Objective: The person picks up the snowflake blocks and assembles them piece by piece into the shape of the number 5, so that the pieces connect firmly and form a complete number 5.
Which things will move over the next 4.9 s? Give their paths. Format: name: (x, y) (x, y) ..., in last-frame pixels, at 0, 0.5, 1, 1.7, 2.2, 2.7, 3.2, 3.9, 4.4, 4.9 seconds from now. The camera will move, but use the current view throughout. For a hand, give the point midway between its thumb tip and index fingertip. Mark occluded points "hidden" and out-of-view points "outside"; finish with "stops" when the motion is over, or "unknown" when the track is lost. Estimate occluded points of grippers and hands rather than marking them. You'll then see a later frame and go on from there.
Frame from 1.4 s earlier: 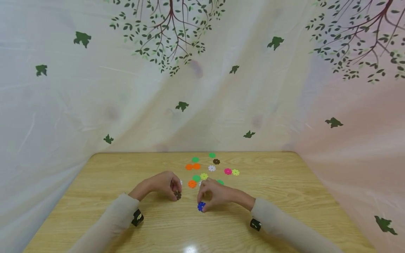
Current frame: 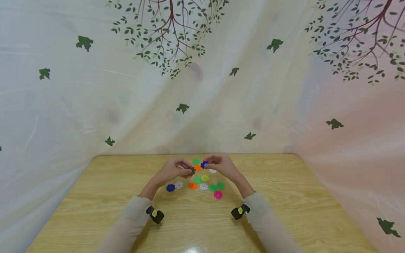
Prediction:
brown snowflake block: (192, 171) (195, 159) (196, 157) (195, 157) (194, 156) (194, 156) (189, 152) (189, 153) stops
blue snowflake block: (204, 164) (203, 157) (202, 157) (201, 157) (200, 156) (200, 156) (195, 152) (194, 153) stops
left hand: (192, 170) (195, 157) (196, 154) (198, 158) (197, 156) (198, 157) (192, 153) stops
right hand: (204, 164) (204, 156) (203, 156) (203, 157) (202, 156) (202, 156) (205, 163) (217, 193) (216, 195) (213, 194)

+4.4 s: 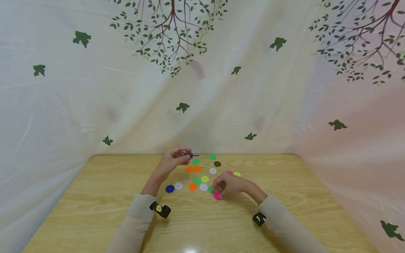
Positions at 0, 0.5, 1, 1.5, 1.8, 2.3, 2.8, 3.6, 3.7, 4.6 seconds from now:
pink snowflake block: (217, 196) (214, 194) (212, 193) (212, 172) (210, 160) (207, 155) (204, 154) stops
right hand: (217, 196) (213, 196) (212, 194) (211, 172) (210, 160) (208, 153) (205, 153) stops

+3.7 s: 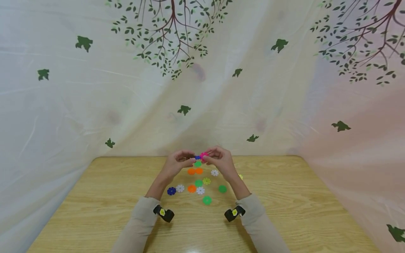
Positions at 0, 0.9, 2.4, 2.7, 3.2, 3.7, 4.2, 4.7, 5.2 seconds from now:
brown snowflake block: (191, 157) (191, 158) hidden hidden (185, 166) (185, 167) hidden hidden hidden
pink snowflake block: (204, 157) (203, 156) (192, 157) (190, 157) (191, 158) (192, 158) (192, 160) stops
green snowflake block: (208, 200) (208, 200) (208, 200) (208, 200) (205, 201) (206, 201) (202, 185) (201, 163) (199, 159)
right hand: (205, 155) (203, 155) (202, 175) (206, 191) (207, 202) (207, 201) (204, 183) (204, 162) (203, 158)

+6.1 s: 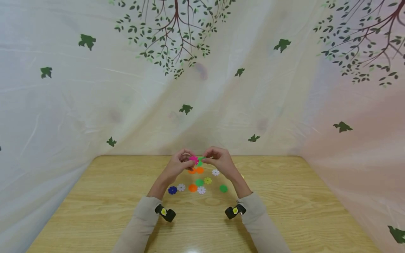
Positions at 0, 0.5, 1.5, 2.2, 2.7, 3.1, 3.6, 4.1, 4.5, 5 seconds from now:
pink snowflake block: (194, 160) (194, 159) (195, 159) (192, 157) (192, 159) (191, 162) (190, 163) (190, 167) stops
green snowflake block: (201, 159) (201, 159) (202, 159) (199, 160) (198, 163) (197, 165) (196, 167) (196, 170) stops
green snowflake block: (223, 188) (223, 188) (223, 188) (223, 188) (223, 188) (223, 188) (222, 189) (224, 190) (224, 189) (217, 174)
left hand: (196, 159) (196, 159) (198, 158) (196, 158) (196, 162) (195, 164) (194, 166) (194, 168) stops
right hand: (203, 159) (202, 159) (203, 159) (204, 161) (213, 174) (221, 185) (223, 190) (225, 190) (224, 190) (217, 176)

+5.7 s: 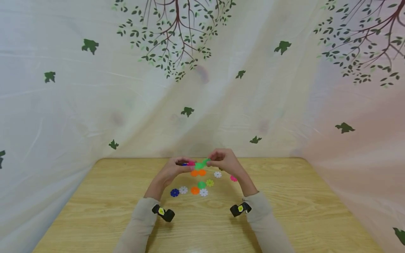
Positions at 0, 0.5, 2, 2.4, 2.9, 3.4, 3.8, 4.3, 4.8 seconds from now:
brown snowflake block: hidden hidden hidden hidden (185, 177) (180, 176) (176, 173) stops
blue snowflake block: (185, 164) (185, 163) (188, 162) (189, 167) (190, 174) (185, 172) (180, 169) stops
green snowflake block: (198, 167) (199, 164) (201, 162) (202, 162) (203, 163) (198, 163) (193, 159) stops
green snowflake block: (207, 162) (205, 161) (205, 158) (205, 157) (204, 159) (199, 157) (196, 155) stops
left hand: (196, 166) (195, 164) (200, 162) (200, 161) (202, 162) (197, 157) (192, 154) stops
right hand: (208, 162) (206, 163) (207, 157) (208, 156) (207, 158) (205, 160) (205, 169) (213, 180) (209, 183)

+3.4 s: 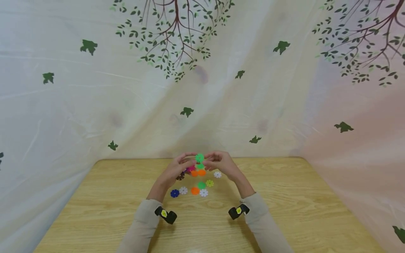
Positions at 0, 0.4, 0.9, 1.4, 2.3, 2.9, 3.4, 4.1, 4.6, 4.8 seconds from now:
pink snowflake block: (190, 169) (186, 166) (186, 166) (186, 167) (187, 166) (186, 164) (187, 163) (185, 161) stops
green snowflake block: (198, 163) (193, 160) (193, 160) (193, 161) (193, 161) (191, 158) (191, 157) (188, 154) stops
green snowflake block: (199, 157) (195, 155) (195, 155) (195, 156) (195, 156) (193, 153) (192, 152) (188, 149) (188, 146) (190, 146)
yellow snowflake block: (209, 183) (209, 183) (209, 183) (209, 183) (210, 184) (202, 172) (194, 169) (186, 172) stops
left hand: (197, 158) (192, 154) (192, 154) (193, 155) (192, 155) (191, 153) (190, 152) (186, 148) stops
right hand: (205, 161) (205, 169) (213, 180) (209, 184) (210, 182) (203, 171) (198, 168) (189, 172) stops

